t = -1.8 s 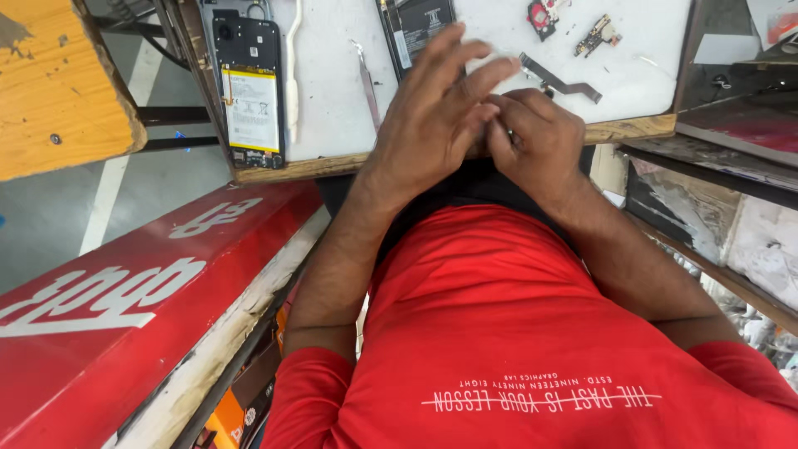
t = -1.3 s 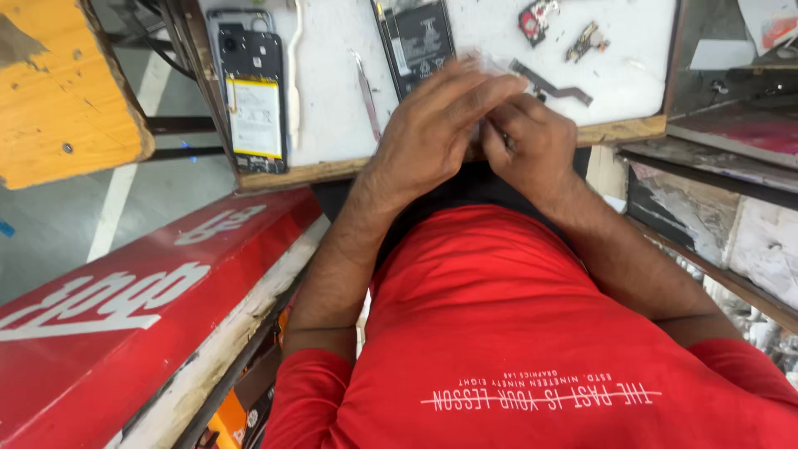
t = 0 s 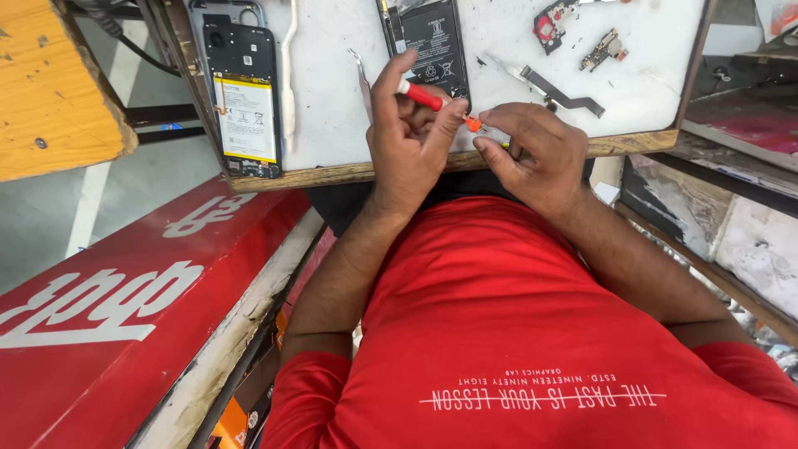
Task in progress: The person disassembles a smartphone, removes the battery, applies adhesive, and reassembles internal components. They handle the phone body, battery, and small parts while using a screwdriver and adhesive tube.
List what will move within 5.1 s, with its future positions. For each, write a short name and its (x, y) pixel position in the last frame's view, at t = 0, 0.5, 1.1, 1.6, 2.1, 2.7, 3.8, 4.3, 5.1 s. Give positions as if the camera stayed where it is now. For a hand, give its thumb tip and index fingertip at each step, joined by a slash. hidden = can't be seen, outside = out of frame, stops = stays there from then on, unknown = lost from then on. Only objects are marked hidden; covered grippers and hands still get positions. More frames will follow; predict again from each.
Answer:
red and white screwdriver: (436, 102) (382, 92) (318, 78) (308, 89) stops
open phone frame with black battery: (425, 37) (425, 37) (425, 37) (425, 37) (427, 54) (439, 71) (429, 63) (433, 54) (437, 70)
tiny square phone component: hidden hidden hidden hidden (471, 141) (497, 138) hidden hidden (386, 98)
left hand: (459, 106)/(410, 54) (410, 89)/(347, 47) (382, 98)/(353, 58) (343, 112)/(348, 81) (463, 103)/(423, 53) (471, 140)/(444, 90) (396, 50)/(397, 27) (411, 102)/(413, 86) (311, 79)/(295, 66)
right hand: (478, 139)/(488, 115) (504, 148)/(514, 146) (489, 138)/(495, 129) (472, 152)/(472, 143) (491, 138)/(490, 131) (519, 127)/(519, 108) (477, 119)/(476, 107) (472, 112)/(468, 85) (432, 167)/(439, 136)

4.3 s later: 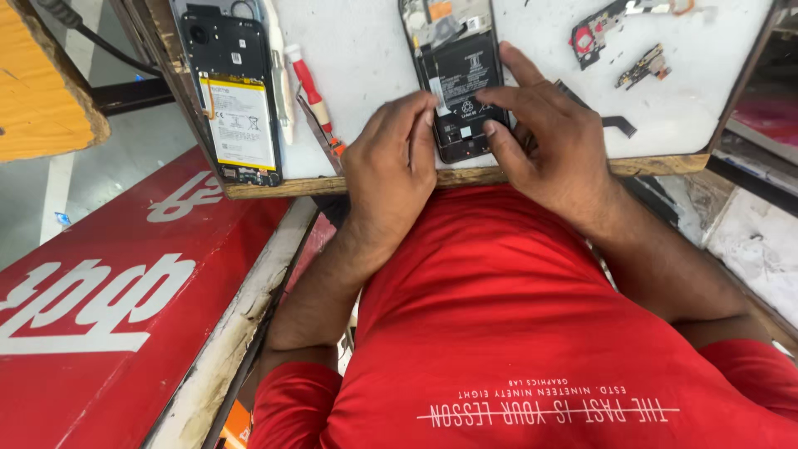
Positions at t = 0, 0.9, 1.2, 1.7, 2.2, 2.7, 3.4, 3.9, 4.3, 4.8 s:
open phone frame with black battery: (458, 70) (458, 83) (466, 82) (465, 99) stops
adhesive tube with green nozzle: hidden hidden hidden hidden hidden (449, 162) (357, 78) (360, 72) (377, 53) (377, 50)
left hand: (425, 114)/(428, 96) (314, 85)/(296, 70) (356, 57)/(335, 36) (368, 121)/(362, 110) (410, 169)/(403, 118) (447, 180)/(438, 137) (337, 82)/(336, 58) (344, 82)/(346, 54) (391, 57)/(376, 28) (391, 53)/(373, 24)
right hand: (490, 125)/(489, 97) (442, 178)/(451, 147) (467, 171)/(486, 160) unknown

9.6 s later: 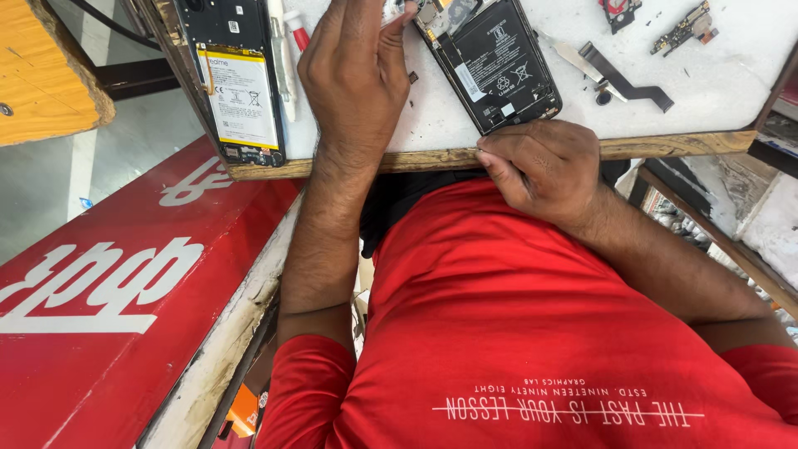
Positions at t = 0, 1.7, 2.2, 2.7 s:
left hand: (407, 14)/outside outside (369, 105)/(363, 83) (426, 82)/(417, 74)

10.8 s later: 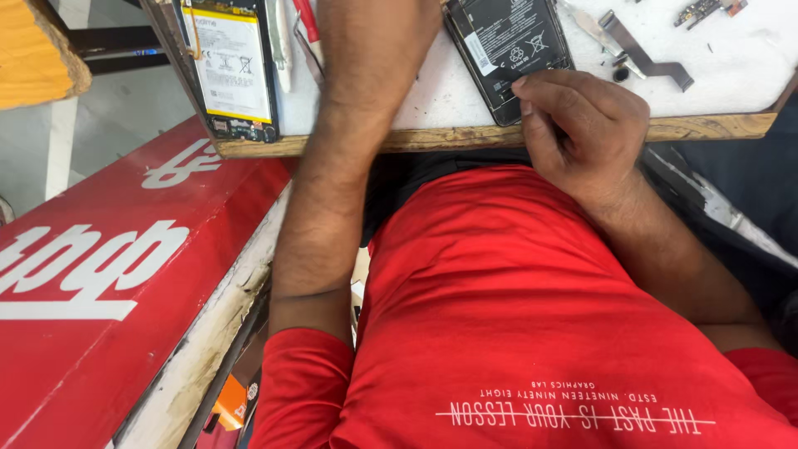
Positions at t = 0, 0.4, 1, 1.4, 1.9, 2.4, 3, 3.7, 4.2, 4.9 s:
open phone frame with black battery: (501, 25) (499, 21) (497, 16) (496, 21) outside (472, 17) (475, 8) outside (482, 4) outside
black flex ribbon cable: (646, 64) (646, 64) (646, 64) (646, 64) (646, 64) (646, 64) (628, 41) hidden hidden (721, 18)
right hand: (526, 96)/(524, 92) (558, 81)/(546, 75) (529, 103)/(522, 102) (526, 136)/(519, 131) (771, 87)/(758, 70) (759, 48)/(745, 40) (621, 70)/(629, 59) (667, 36)/(665, 27) (621, 43)/(616, 28) outside

